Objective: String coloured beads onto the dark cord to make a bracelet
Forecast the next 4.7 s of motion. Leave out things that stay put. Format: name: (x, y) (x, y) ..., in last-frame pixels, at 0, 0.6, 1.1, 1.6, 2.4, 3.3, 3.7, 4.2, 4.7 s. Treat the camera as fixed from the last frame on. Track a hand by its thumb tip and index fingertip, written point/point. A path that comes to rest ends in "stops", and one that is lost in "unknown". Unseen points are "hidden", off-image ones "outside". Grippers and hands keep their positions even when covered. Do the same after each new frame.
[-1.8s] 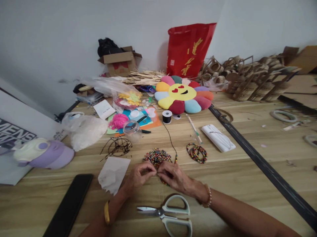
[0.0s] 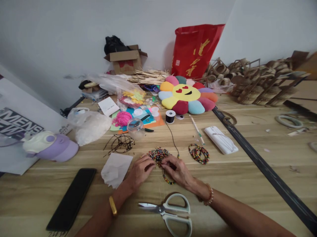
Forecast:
left hand: (154, 164)/(156, 166) (156, 169)/(157, 168) (157, 170)/(157, 169) (158, 170)/(158, 170) (158, 172)/(157, 171) (159, 172)/(157, 173) (158, 171)/(157, 173) (158, 170)/(158, 174) (154, 167)/(154, 171)
right hand: (162, 165)/(162, 168) (162, 168)/(162, 173) (163, 169)/(162, 173) (162, 169)/(161, 173) (160, 173)/(160, 174) (160, 173)/(160, 175) (160, 173)/(160, 174) (160, 172)/(160, 174) (164, 174)/(163, 175)

